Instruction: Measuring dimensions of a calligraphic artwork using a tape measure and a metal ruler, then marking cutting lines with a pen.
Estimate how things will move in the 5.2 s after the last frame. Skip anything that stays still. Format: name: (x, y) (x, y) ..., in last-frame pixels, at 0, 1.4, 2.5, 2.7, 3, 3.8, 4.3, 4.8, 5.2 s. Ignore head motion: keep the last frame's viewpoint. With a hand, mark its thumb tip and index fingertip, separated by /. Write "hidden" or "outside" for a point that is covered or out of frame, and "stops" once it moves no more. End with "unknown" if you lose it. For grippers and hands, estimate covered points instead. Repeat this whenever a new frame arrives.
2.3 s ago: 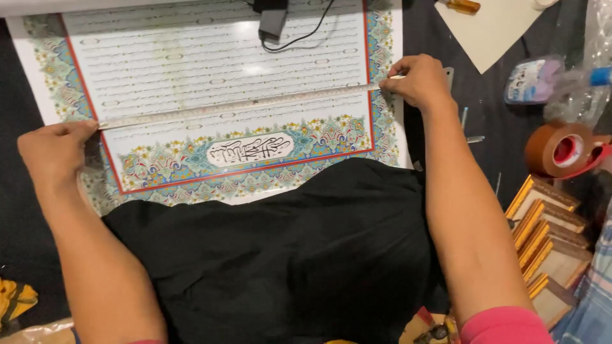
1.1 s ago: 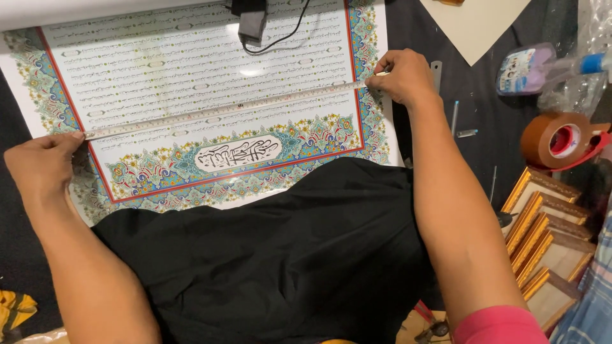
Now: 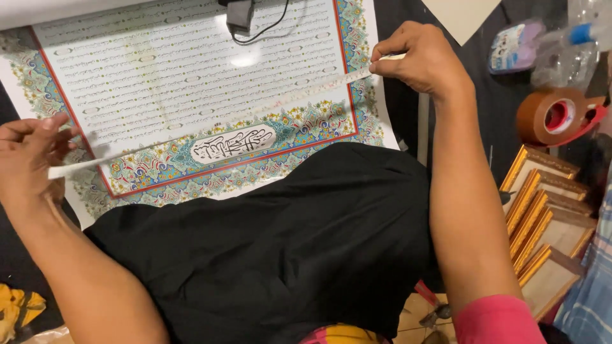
white tape measure: (225, 118) (273, 203) (452, 143) (441, 155) (422, 214) (451, 291) (474, 134) (473, 144) (473, 144)
metal ruler: (423, 124) (423, 124) (423, 124) (423, 124) (423, 124) (423, 124) (423, 124) (423, 90) (492, 28)
left hand: (54, 116)/(35, 124) (276, 222)/(253, 230) (455, 157)/(429, 149) (410, 159)/(404, 157) (402, 233)/(398, 207) (141, 296)/(144, 291) (280, 198)/(273, 177) (303, 171)/(293, 152) (342, 138)/(337, 120)
right hand: (374, 70)/(372, 59) (407, 257)/(426, 242) (479, 127)/(460, 129) (446, 149)/(445, 144) (422, 227)/(420, 201) (423, 273)/(418, 252) (468, 129)/(479, 124) (418, 141)/(427, 143) (482, 25)/(491, 33)

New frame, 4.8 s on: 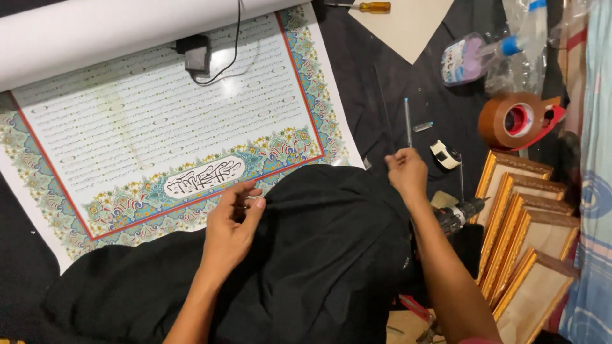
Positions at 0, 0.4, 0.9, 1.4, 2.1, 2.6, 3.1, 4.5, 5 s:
metal ruler: (385, 110) (423, 57) (406, 49) (386, 54) (385, 56) (385, 56) (386, 55) (386, 56) (392, 56)
left hand: (262, 201)/(253, 184) (303, 166)/(298, 149) (354, 133)/(325, 100) (359, 124)/(324, 96) (359, 113)/(318, 89) (358, 113)/(315, 91) (357, 112)/(314, 86) (361, 113)/(320, 86) (363, 114)/(325, 87)
right hand: (388, 158)/(397, 159) (412, 52)/(424, 58) (388, 50)/(391, 58) (365, 75)/(384, 52) (355, 74)/(376, 57) (353, 79)/(372, 59) (354, 75)/(373, 58) (350, 70)/(375, 58) (423, 103)/(426, 108)

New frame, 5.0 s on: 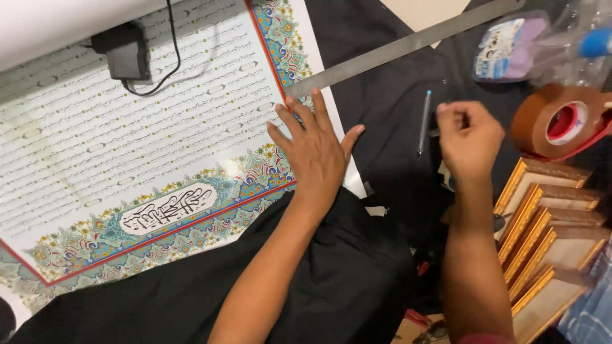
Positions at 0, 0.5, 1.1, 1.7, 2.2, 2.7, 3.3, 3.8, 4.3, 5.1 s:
metal ruler: (406, 45) (400, 44) (407, 40) (397, 42) (401, 44) (393, 48) (389, 49) stops
pen with blue end: (424, 124) (422, 128) (391, 53) (365, 54) (371, 53) (332, 52) (326, 54) stops
left hand: (363, 125)/(312, 91) (357, 130)/(309, 91) (358, 131)/(311, 90) (360, 131)/(313, 87) (359, 133)/(312, 87) stops
right hand: (445, 107)/(447, 113) (410, 121)/(426, 144) (389, 53)/(386, 27) (337, 68)/(349, 51) (366, 48)/(355, 46) (310, 62)/(308, 65) (304, 64)/(304, 68) stops

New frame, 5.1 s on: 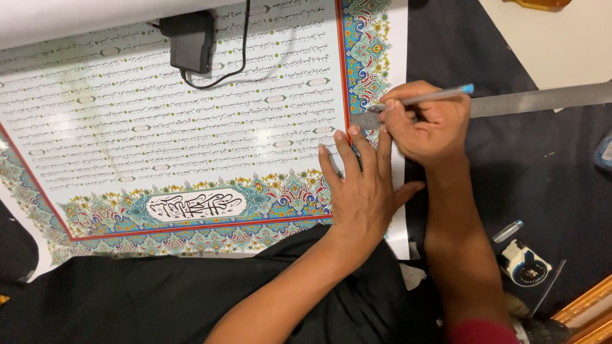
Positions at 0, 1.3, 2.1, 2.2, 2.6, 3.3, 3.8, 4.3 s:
metal ruler: (501, 104) (453, 152) (94, 187) (87, 182) (106, 171) (122, 165) (117, 165) (123, 164)
pen with blue end: (421, 98) (468, 151) (136, 175) (129, 169) (150, 159) (166, 157) (159, 159) (170, 158)
left hand: (420, 184)/(384, 127) (353, 176)/(354, 154) (47, 230)/(12, 206) (58, 234)/(20, 202) (77, 225)/(47, 191) (105, 213)/(54, 177) stops
right hand: (389, 97)/(385, 100) (471, 141)/(444, 138) (136, 172)/(104, 171) (130, 171)/(102, 166) (150, 164)/(130, 155) (167, 159)/(146, 149) (164, 159)/(139, 152) (175, 156)/(147, 149)

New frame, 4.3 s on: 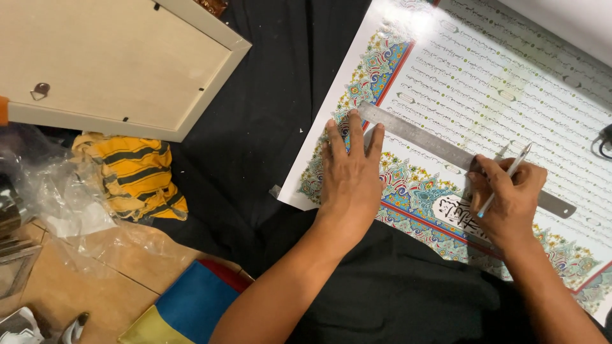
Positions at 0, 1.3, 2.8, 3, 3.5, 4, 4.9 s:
pen with blue end: (504, 180) (503, 179) (519, 184) (477, 117) (389, 84) (407, 65) (449, 148)
left hand: (383, 181)/(377, 125) (382, 180)/(377, 124) (368, 162)/(378, 125) (371, 161)/(377, 124) (373, 159)/(379, 125) (370, 158)/(378, 125) (367, 162)/(378, 123)
right hand: (484, 173)/(481, 158) (479, 168)/(482, 155) (511, 180)/(515, 146) (434, 113)/(435, 111) (372, 98)/(372, 94) (395, 83)/(386, 87) (419, 151)/(434, 129)

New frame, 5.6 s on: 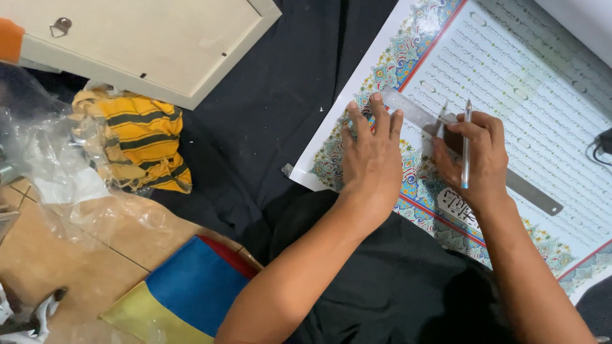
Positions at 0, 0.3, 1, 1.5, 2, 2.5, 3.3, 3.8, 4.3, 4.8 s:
metal ruler: (464, 148) (459, 147) (465, 146) (386, 97) (463, 149) (471, 154) (482, 159) (478, 177) (480, 177) outside
pen with blue end: (467, 143) (455, 142) (423, 68) (409, 70) (416, 70) (531, 255) (538, 229) (542, 217) (549, 228) outside
left hand: (384, 148)/(397, 110) (391, 145)/(397, 110) (392, 148)/(396, 115) (391, 145)/(394, 116) (391, 145)/(390, 117) (397, 168)/(397, 117) (403, 144)/(401, 113) (394, 141)/(391, 149) (392, 140)/(393, 143) (577, 254)/(576, 201)
right hand: (439, 138)/(455, 124) (444, 127)/(439, 108) (402, 80)/(397, 81) (395, 83)/(398, 93) (397, 83)/(400, 97) (528, 229)/(526, 198) (540, 217)/(552, 206) (539, 211)/(551, 195) (558, 215)/(557, 197) outside

